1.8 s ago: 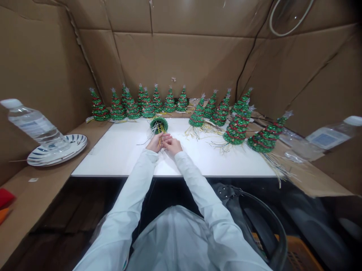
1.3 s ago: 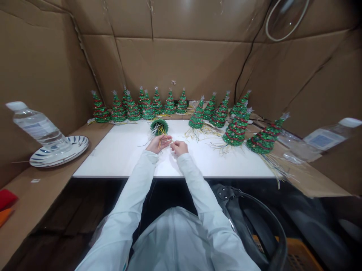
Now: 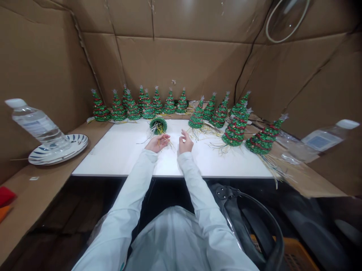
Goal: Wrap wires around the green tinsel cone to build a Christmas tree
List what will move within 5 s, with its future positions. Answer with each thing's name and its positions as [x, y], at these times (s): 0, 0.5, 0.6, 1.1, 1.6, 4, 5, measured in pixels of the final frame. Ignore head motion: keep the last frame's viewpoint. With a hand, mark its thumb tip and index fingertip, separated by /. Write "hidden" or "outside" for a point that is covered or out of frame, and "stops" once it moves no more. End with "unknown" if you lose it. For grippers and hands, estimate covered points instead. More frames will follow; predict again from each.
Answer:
right hand: [180, 138]/[179, 133] [164, 144]/[166, 144] [165, 144]/[166, 143] [168, 142]/[168, 141] [167, 142]/[167, 142] [175, 146]/[175, 148] [169, 145]/[168, 145]

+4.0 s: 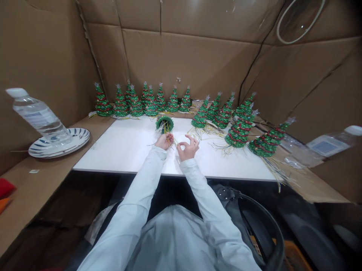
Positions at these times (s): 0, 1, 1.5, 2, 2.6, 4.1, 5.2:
right hand: [179, 144]/[178, 146] [172, 143]/[171, 143] [192, 137]/[191, 131] [169, 147]/[169, 143] [191, 138]/[189, 137] [174, 152]/[171, 155] [184, 143]/[182, 141]

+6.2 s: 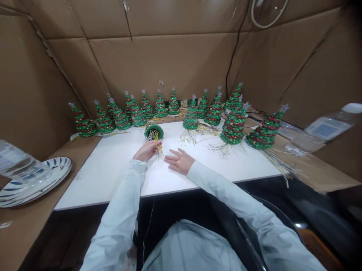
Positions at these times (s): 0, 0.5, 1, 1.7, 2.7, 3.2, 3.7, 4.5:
left hand: [162, 141]/[161, 144] [164, 146]/[163, 148] [162, 143]/[161, 146] [151, 139]/[151, 141] [145, 133]/[146, 133] [148, 135]/[146, 130] [149, 136]/[149, 137] [155, 137]/[154, 135]
right hand: [169, 166]/[164, 160] [174, 142]/[173, 142] unknown

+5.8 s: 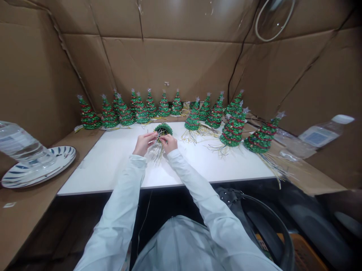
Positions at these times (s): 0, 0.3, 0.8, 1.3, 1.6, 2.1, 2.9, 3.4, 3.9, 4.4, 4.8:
left hand: [157, 134]/[157, 133] [158, 134]/[158, 134] [160, 135]/[159, 134] [152, 129]/[152, 129] [151, 128]/[150, 128] [151, 129]/[152, 128] [152, 129]/[151, 128] [151, 129]/[151, 129] [155, 130]/[155, 129] [160, 133]/[160, 132] [161, 134]/[161, 133]
right hand: [160, 139]/[158, 138] [159, 139]/[158, 139] [159, 139]/[158, 140] [171, 137]/[165, 137] [164, 142]/[159, 141] [165, 143]/[159, 140] [159, 144]/[160, 139] [168, 134]/[167, 133] [164, 134]/[163, 133] [161, 137]/[161, 139] [161, 138]/[160, 140]

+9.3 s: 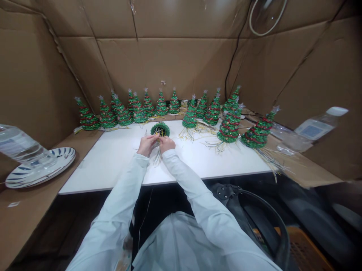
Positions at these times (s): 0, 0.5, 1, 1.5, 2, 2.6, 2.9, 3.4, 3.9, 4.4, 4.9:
left hand: [161, 136]/[159, 135] [158, 134]/[156, 133] [157, 134]/[156, 133] [157, 134]/[156, 134] [157, 135]/[156, 134] [157, 134]/[155, 133] [156, 134]/[155, 133] [155, 134]/[154, 133] [157, 134]/[155, 133] [156, 134]/[155, 133] [154, 133]/[152, 131]
right hand: [160, 140]/[158, 138] [166, 138]/[163, 137] [161, 145]/[158, 144] [162, 144]/[160, 143] [159, 139]/[159, 139] [159, 140]/[160, 140] [160, 142]/[159, 142] [159, 140]/[160, 141] [159, 138]/[160, 139] [162, 141]/[158, 141] [158, 148]/[156, 147]

